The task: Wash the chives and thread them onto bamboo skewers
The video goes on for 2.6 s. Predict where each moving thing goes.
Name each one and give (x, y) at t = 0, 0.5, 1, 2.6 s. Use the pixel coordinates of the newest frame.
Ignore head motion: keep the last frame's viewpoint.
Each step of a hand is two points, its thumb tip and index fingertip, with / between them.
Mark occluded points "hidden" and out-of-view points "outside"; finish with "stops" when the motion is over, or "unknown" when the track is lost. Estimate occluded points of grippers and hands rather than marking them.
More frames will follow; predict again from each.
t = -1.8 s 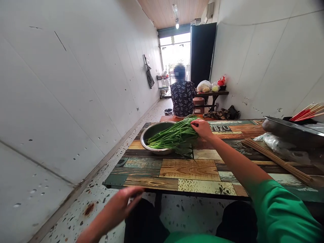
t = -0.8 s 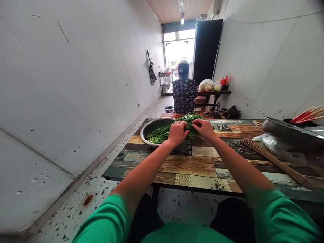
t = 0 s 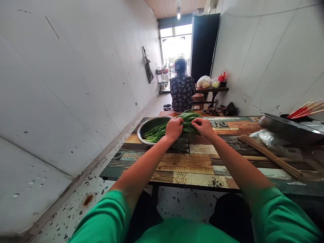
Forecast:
left hand: (181, 125)/(183, 123) (188, 121)/(189, 119) (188, 122)/(188, 122) (185, 122)/(185, 122)

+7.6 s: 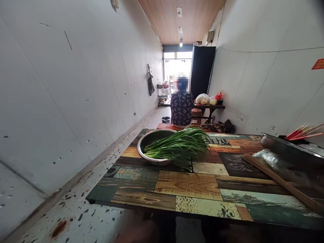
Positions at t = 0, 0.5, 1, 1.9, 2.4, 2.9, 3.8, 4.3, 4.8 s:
steel basin for chives: (158, 148) (158, 148) (158, 148) (156, 148) (171, 158) (176, 159) stops
bundle of bamboo skewers: (281, 181) (281, 181) (281, 181) (266, 171) (247, 168) (234, 169) (230, 177) (222, 181) (224, 181)

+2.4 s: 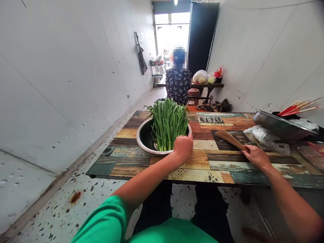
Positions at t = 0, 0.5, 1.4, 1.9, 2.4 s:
bundle of bamboo skewers: (236, 143) (224, 145) (219, 151) (211, 154) (213, 155)
left hand: (189, 142)/(189, 138) (209, 161)/(215, 154) (218, 157)/(214, 155) (207, 159)/(205, 158) (206, 155)/(205, 156)
right hand: (242, 150)/(242, 148) (235, 153)/(236, 153) (230, 148)/(231, 150) (267, 150)/(265, 152) (277, 151)/(278, 154)

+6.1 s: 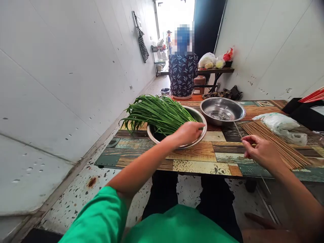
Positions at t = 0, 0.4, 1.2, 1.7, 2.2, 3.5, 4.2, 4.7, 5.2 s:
single bamboo skewer: hidden (225, 170) (209, 158) (207, 157) (207, 156) (208, 148) (201, 145) (206, 143) (212, 142)
small bunch of chive stalks: hidden hidden (190, 119) (189, 119) (190, 118) (194, 123) (191, 132) (190, 130) (199, 131)
left hand: (200, 129)/(201, 130) (190, 128)/(194, 127) (194, 120)/(197, 120) (194, 120)/(196, 120) (195, 120)/(195, 120) (198, 123)/(198, 123) (187, 123)/(191, 122) (185, 118)/(185, 119) (190, 110)/(193, 111)

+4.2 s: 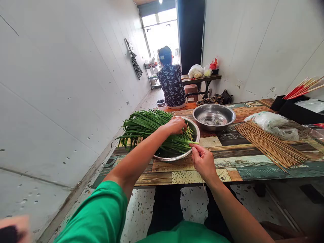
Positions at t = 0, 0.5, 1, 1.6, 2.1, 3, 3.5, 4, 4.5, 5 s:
single bamboo skewer: (196, 154) (201, 150) (206, 149) (203, 149) stops
small bunch of chive stalks: (185, 142) (184, 139) (192, 139) stops
left hand: (181, 132)/(185, 131) (179, 128)/(179, 128) (183, 119)/(185, 120) (185, 122)/(186, 123) (185, 123)/(187, 124) (185, 123)/(187, 124) (185, 123)/(187, 124) (185, 123)/(188, 124) (189, 127)/(192, 128) (179, 126)/(184, 126)
right hand: (192, 147)/(187, 145) (194, 142)/(190, 143) (201, 143)/(195, 148) (200, 142)/(192, 144) stops

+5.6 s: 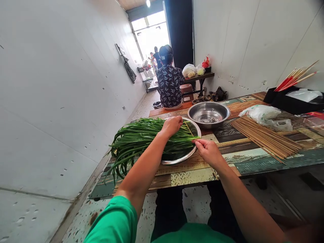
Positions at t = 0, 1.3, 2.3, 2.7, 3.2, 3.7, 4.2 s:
left hand: (180, 124)/(182, 123) (181, 123)/(182, 121) (183, 123)/(184, 121) (191, 134)/(193, 134) (180, 129)/(183, 127) (182, 125)/(182, 127) (182, 122)/(185, 122)

